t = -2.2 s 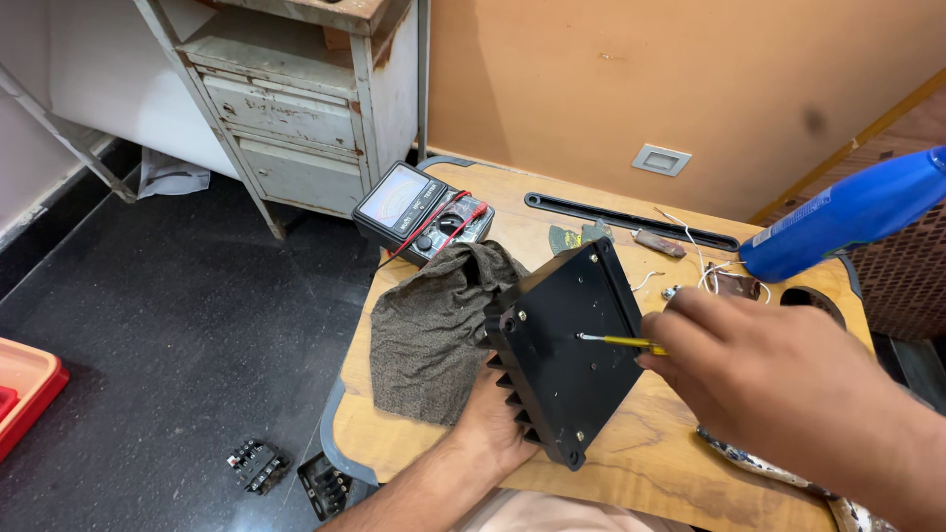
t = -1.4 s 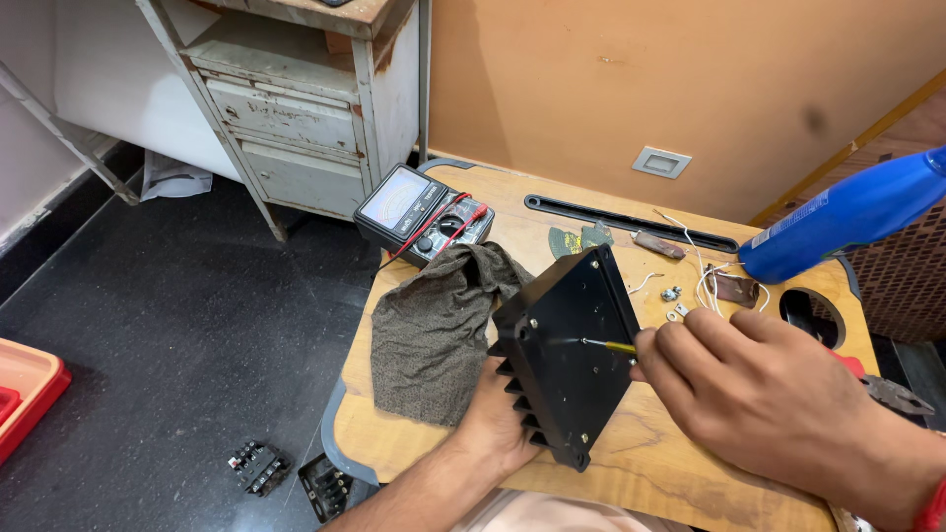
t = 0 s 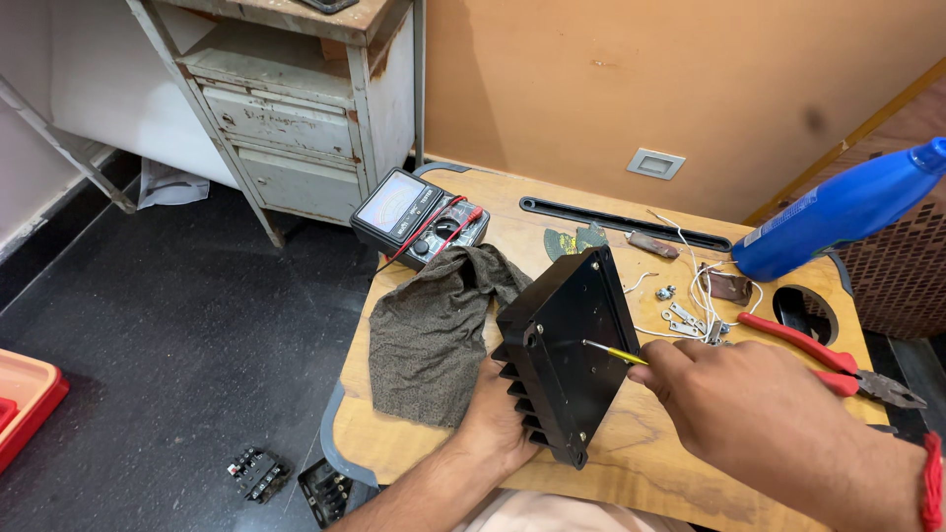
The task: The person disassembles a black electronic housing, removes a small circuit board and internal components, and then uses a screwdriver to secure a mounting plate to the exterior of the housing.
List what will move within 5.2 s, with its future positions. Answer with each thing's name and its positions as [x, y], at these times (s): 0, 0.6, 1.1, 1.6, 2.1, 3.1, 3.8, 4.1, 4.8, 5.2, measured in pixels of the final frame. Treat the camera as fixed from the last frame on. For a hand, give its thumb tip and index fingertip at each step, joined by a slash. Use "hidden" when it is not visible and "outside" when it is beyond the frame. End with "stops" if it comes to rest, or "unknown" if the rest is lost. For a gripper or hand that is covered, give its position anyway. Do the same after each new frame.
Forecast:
left hand: [538, 348]/[556, 351] [539, 347]/[555, 346] [539, 345]/[554, 339] [543, 348]/[559, 344] [545, 347]/[557, 340] [545, 349]/[555, 339] [545, 351]/[556, 344] [543, 349]/[555, 341] [553, 360]/[560, 354] [555, 366]/[557, 358]
right hand: [646, 392]/[679, 385] [686, 385]/[673, 355] [646, 361]/[650, 382] [681, 370]/[650, 328] [628, 391]/[642, 348] [651, 373]/[655, 345] [652, 346]/[680, 374] [651, 371]/[655, 349] [657, 345]/[650, 360] [648, 356]/[660, 357]

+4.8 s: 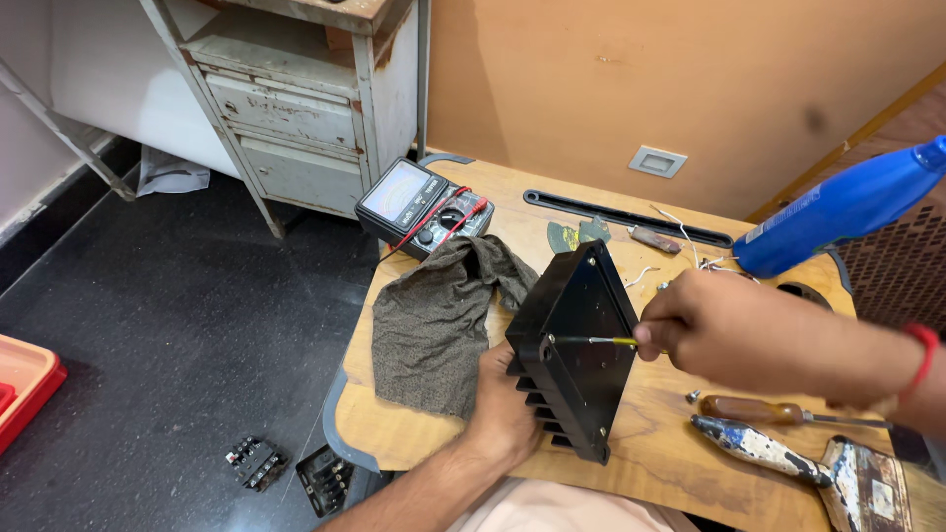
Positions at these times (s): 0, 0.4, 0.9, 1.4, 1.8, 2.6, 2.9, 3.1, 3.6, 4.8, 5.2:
black plastic housing: [573, 350] [575, 353] [571, 350] [572, 347] [590, 343] [668, 401] [670, 403] [671, 405] [669, 404] [675, 386] [682, 384]
small yellow screwdriver: [631, 341] [630, 349] [621, 342] [654, 352] [707, 367] hidden hidden hidden hidden hidden hidden
small green circuit board: hidden hidden hidden hidden hidden [579, 324] [572, 326] [596, 323] [668, 322] [749, 382] [737, 367]
left hand: [554, 357]/[561, 351] [555, 363]/[557, 355] [555, 357]/[562, 343] [553, 359]/[560, 342] [569, 347]/[573, 315] [579, 341]/[573, 282] [580, 347]/[589, 316] [592, 347]/[594, 309] [674, 339]/[692, 288] [740, 390]/[736, 368] [705, 367]/[719, 339]
right hand: [656, 343]/[650, 357] [648, 353]/[660, 354] [689, 372]/[653, 325] [638, 331]/[680, 381] [691, 371]/[658, 340] [734, 446]/[681, 373] [742, 450]/[685, 378] [736, 447]/[679, 382] [727, 446]/[674, 380] [706, 434]/[685, 392] [717, 434]/[685, 369]

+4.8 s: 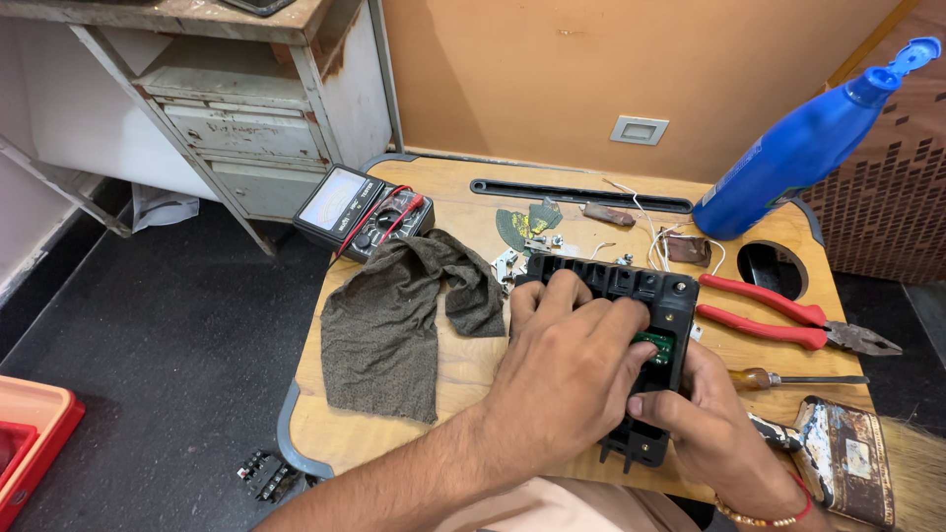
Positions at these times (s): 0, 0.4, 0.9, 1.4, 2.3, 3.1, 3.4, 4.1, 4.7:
black plastic housing: [618, 358] [619, 355] [612, 361] [615, 361] [662, 299] [658, 299] [661, 297] [660, 313] [659, 312]
small green circuit board: [653, 347] [632, 334] [587, 287] [589, 281] [673, 319] [673, 321] [682, 325] [688, 303] [689, 311]
left hand: [645, 357]/[639, 334] [602, 336]/[612, 306] [586, 311]/[581, 266] [596, 306]/[588, 269] [684, 339]/[650, 321] [692, 335]/[660, 319] [681, 333]/[655, 319] [654, 326]/[655, 300] [675, 321]/[673, 298]
right hand: [647, 404]/[630, 362] [651, 402]/[625, 338] [644, 398]/[621, 343] [646, 397]/[622, 342] [655, 381]/[663, 329] [666, 381]/[664, 335] [659, 378]/[665, 326] [678, 368]/[657, 310] [672, 374]/[656, 319]

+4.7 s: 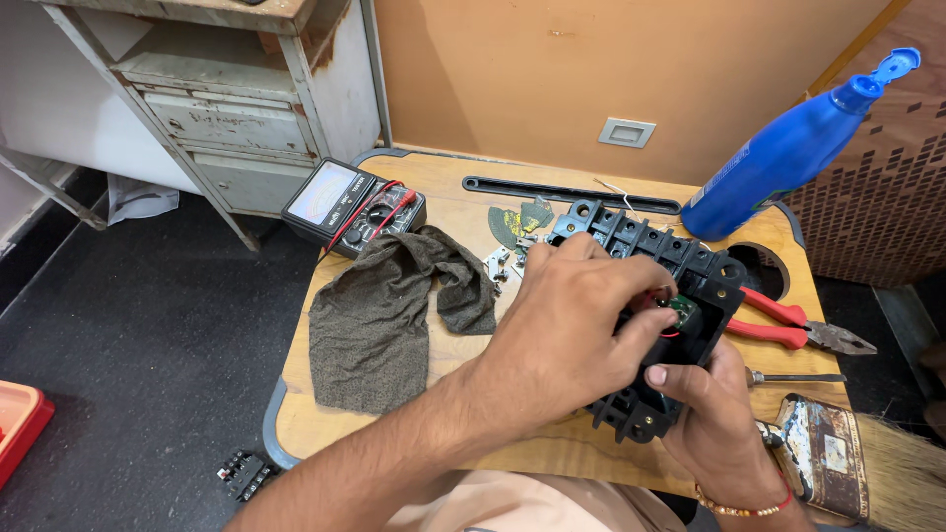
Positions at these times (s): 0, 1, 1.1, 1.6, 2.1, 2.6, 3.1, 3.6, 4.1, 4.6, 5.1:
black plastic housing: [647, 313] [652, 302] [653, 300] [662, 281] [660, 284] [660, 286] [663, 295] [668, 295] [669, 287] [592, 273] [524, 338]
small yellow screwdriver: hidden hidden hidden hidden hidden hidden hidden hidden hidden [634, 317] [552, 385]
small green circuit board: [680, 312] [674, 318] [675, 317] [680, 306] [670, 314] [671, 307] [662, 307] [673, 305] [663, 300] hidden hidden
left hand: [666, 322]/[664, 299] [676, 318]/[636, 303] [672, 320]/[644, 296] [680, 339]/[662, 316] [681, 352]/[654, 330] [682, 353]/[647, 324] [654, 320]/[634, 304] [667, 328]/[646, 307] [670, 340]/[653, 312] [574, 344]/[582, 317] [471, 378]/[484, 355]
right hand: [661, 374]/[645, 320] [651, 378]/[651, 319] [651, 375]/[654, 315] [655, 349]/[676, 303] [654, 362]/[674, 306] [678, 349]/[669, 298] [651, 365]/[666, 306] [660, 357]/[664, 304] [646, 351]/[675, 310] [580, 354]/[638, 287] [507, 435]/[537, 360]

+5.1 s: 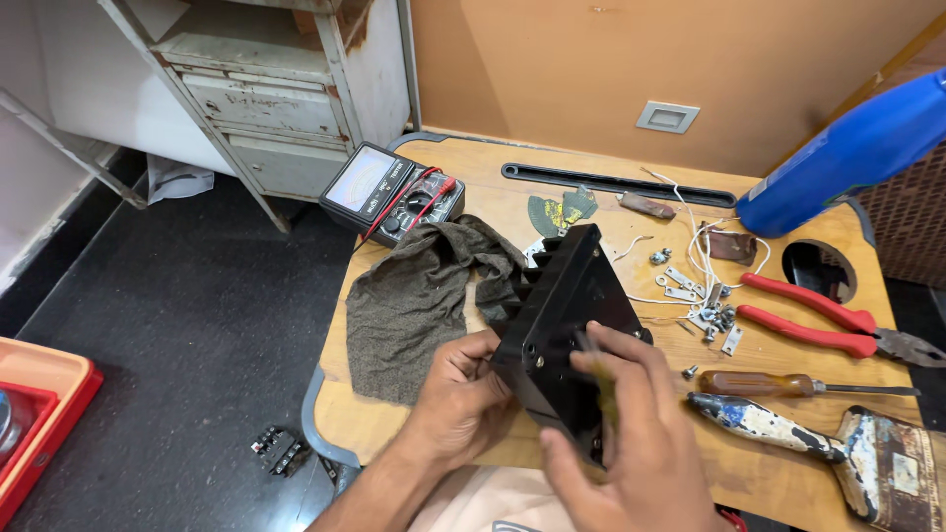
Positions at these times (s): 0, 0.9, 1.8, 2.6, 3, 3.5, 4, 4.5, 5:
small yellow screwdriver: [603, 384] [605, 321] [610, 319] [608, 319] [607, 321] [608, 319] [609, 319] [615, 317] [607, 318]
left hand: [514, 374]/[526, 350] [502, 367]/[508, 346] [501, 369]/[513, 347] [496, 352]/[512, 339] [494, 352]/[511, 341] [496, 351]/[512, 337] [495, 348]/[511, 336] [488, 353]/[512, 343] [496, 373]/[509, 361]
right hand: [553, 435]/[588, 358] [539, 422]/[612, 278] [545, 421]/[614, 282] [544, 417]/[615, 286] [542, 420]/[610, 285] [542, 420]/[612, 289] [541, 414]/[613, 291] [545, 409]/[624, 289] [541, 412]/[616, 291]

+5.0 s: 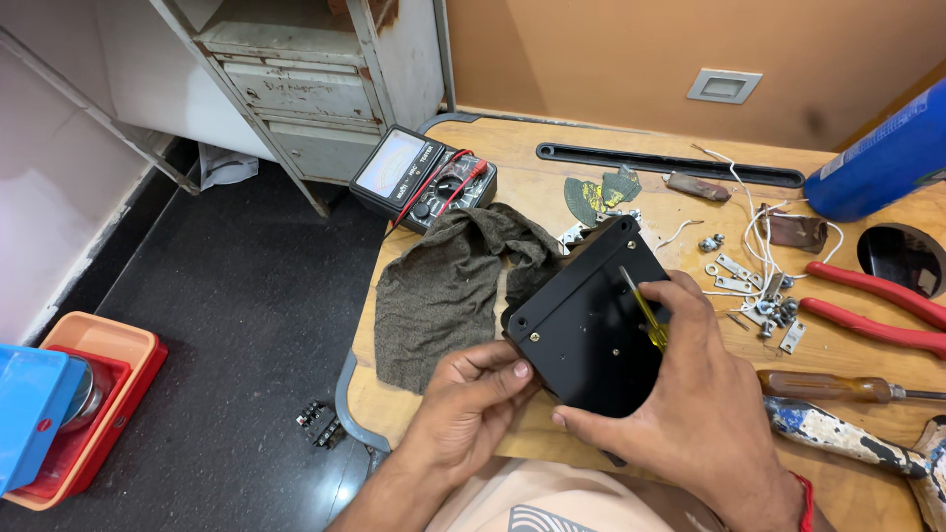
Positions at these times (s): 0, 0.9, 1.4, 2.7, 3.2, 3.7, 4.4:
black plastic housing: [597, 332] [601, 333] [596, 334] [600, 354] [562, 349] [553, 353] [572, 350]
small yellow screwdriver: [649, 315] [654, 318] [646, 318] [666, 125] [867, 248] [751, 263] [739, 273]
left hand: [524, 369]/[538, 356] [524, 367]/[539, 352] [538, 368]/[537, 342] [522, 340]/[533, 335] [485, 336]/[503, 325] [473, 334]/[491, 338] [492, 329]/[502, 338]
right hand: [572, 413]/[660, 284] [576, 417]/[663, 288] [566, 412]/[657, 284] [653, 148]/[652, 145] [818, 273]/[820, 258] [732, 280]/[746, 270] [738, 283]/[749, 267]

